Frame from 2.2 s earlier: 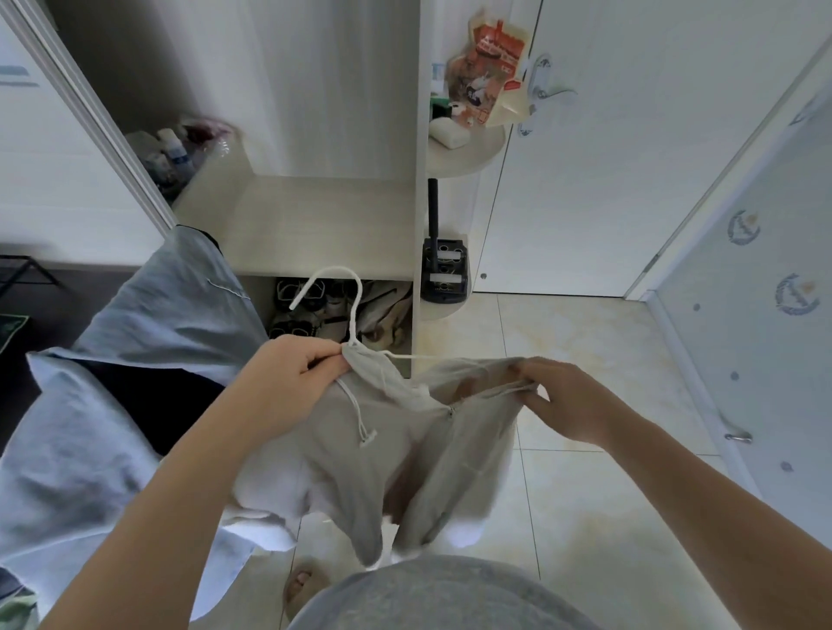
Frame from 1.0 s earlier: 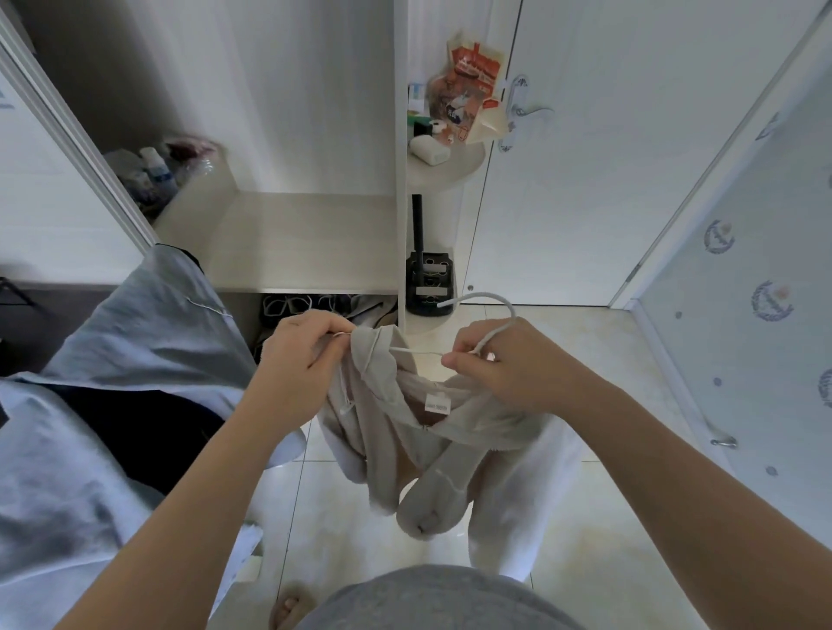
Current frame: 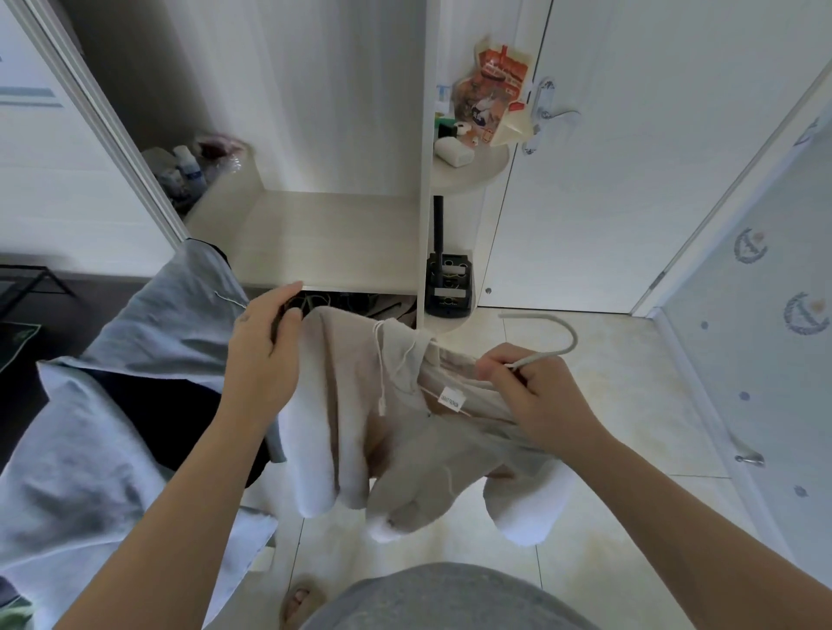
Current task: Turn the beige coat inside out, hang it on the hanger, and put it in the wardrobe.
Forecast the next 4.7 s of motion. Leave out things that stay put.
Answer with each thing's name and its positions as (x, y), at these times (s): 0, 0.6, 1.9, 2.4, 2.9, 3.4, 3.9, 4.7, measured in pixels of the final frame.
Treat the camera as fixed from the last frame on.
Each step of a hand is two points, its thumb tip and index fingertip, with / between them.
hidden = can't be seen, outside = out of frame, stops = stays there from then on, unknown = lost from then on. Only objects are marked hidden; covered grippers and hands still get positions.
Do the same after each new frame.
beige coat: (413, 429) (433, 457) (423, 418) (415, 414) (400, 411) (425, 413) (422, 411) (369, 330)
white clothes hanger: (510, 366) (468, 372) (416, 310) (375, 293) (409, 307) (436, 291) (447, 296) (360, 214)
left hand: (292, 310)/(304, 288) (394, 363)/(399, 373) (343, 332)/(356, 339) (310, 318)/(329, 321) (332, 323)/(337, 329) (356, 293)/(360, 296) (372, 262)/(385, 268) (302, 226)/(307, 222)
right hand: (484, 363)/(477, 385) (447, 371)/(450, 390) (478, 316)/(458, 289) (522, 337)/(516, 345) (529, 305)/(514, 311) (485, 326)/(494, 348) (486, 336)/(496, 359) (438, 278)/(435, 291)

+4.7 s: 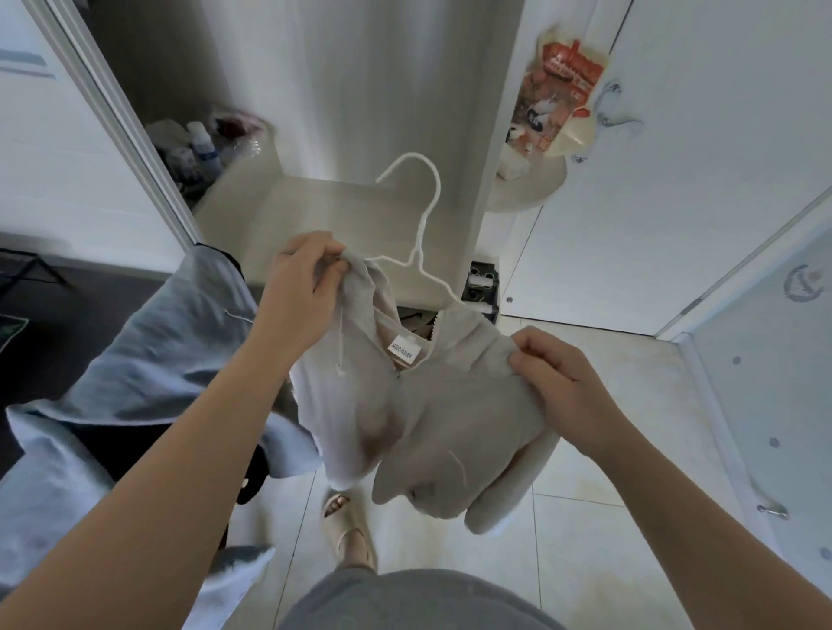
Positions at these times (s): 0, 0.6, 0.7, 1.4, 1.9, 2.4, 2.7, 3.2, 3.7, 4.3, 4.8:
beige coat: (416, 409) (329, 181) (310, 164) outside outside outside outside outside outside outside outside
white clothes hanger: (416, 260) outside outside outside outside outside outside outside outside outside outside
left hand: (340, 263)/(346, 257) (266, 99)/(286, 101) (250, 54)/(275, 62) outside outside outside outside outside outside outside outside
right hand: (511, 357)/(506, 374) (331, 36)/(330, 43) outside outside outside outside outside outside outside outside outside

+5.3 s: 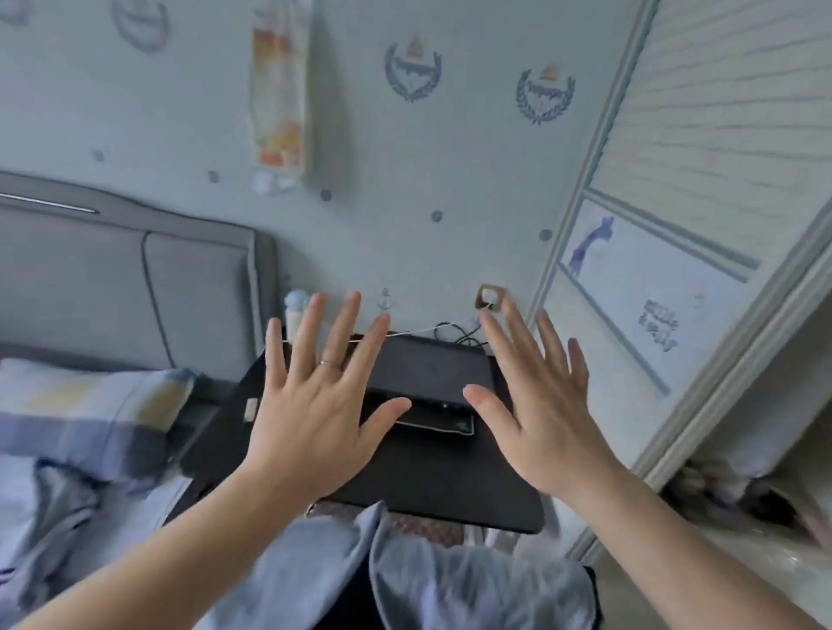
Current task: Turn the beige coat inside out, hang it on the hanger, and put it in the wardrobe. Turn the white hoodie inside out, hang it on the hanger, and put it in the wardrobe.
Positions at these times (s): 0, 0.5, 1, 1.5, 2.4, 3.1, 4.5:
left hand: (405, 401)/(378, 326) outside outside unknown
right hand: (477, 381)/(485, 309) outside outside outside unknown

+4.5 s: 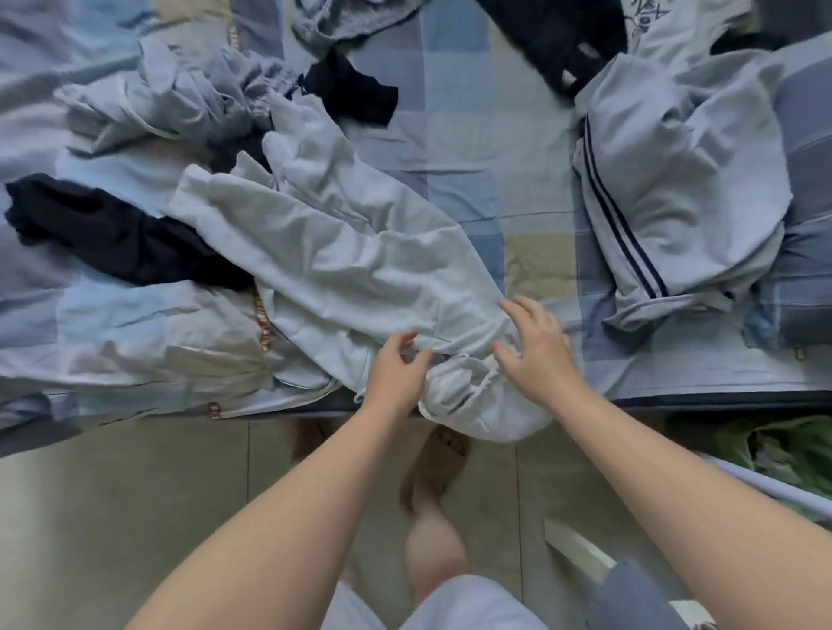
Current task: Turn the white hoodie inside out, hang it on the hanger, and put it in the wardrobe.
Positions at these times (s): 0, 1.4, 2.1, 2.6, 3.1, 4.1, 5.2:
white hoodie with blue letters: (370, 273) (313, 271) (612, 37) hidden outside outside outside
left hand: (429, 347)/(417, 332) (222, 241)/(220, 218) unknown
right hand: (492, 342)/(498, 302) (287, 174)/(276, 149) unknown

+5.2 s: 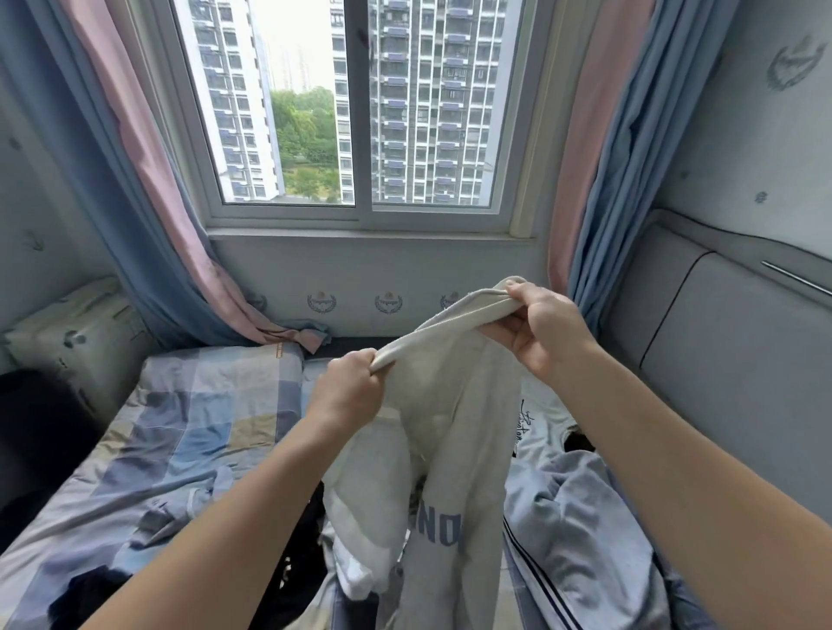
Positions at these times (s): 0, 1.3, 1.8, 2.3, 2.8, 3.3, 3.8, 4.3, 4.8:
white hoodie with blue letters: (429, 461) (387, 466) (431, 478) (419, 469) (358, 514) (420, 541) (462, 497) (397, 532) (395, 551)
left hand: (387, 357)/(374, 384) (365, 289)/(366, 307) (457, 438)/(439, 423) (381, 361)/(391, 375) (399, 382)/(395, 383) (381, 514)/(376, 491) (386, 454)/(388, 465) (373, 436)/(396, 420) (380, 433)/(370, 425)
right hand: (504, 286)/(500, 288) (425, 442)/(435, 450) (433, 320)/(428, 329) (446, 329)/(448, 310) (390, 418)/(399, 431) (393, 392)/(401, 424) (483, 352)/(481, 373) (472, 519)/(481, 487) (413, 463)/(414, 453)

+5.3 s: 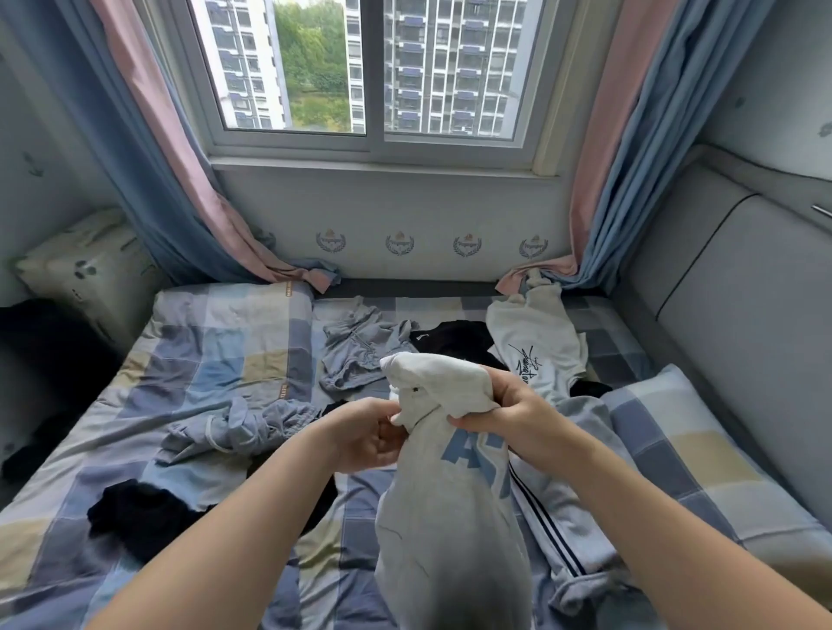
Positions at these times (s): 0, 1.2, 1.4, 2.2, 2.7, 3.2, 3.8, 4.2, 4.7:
white hoodie with blue letters: (449, 487) (413, 482) (427, 490) (443, 503) (438, 500) (435, 495) (379, 602) outside hidden
left hand: (410, 413)/(414, 426) (354, 361)/(370, 364) (400, 411)/(355, 411) (411, 429)/(413, 416) (393, 430)/(372, 468) (384, 455)/(389, 458) (325, 560)/(339, 568) outside unknown
right hand: (448, 421)/(429, 381) (475, 422)/(482, 430) (499, 432)/(481, 412) (495, 407)/(479, 409) (487, 400)/(471, 401) (495, 421)/(480, 412) outside outside unknown

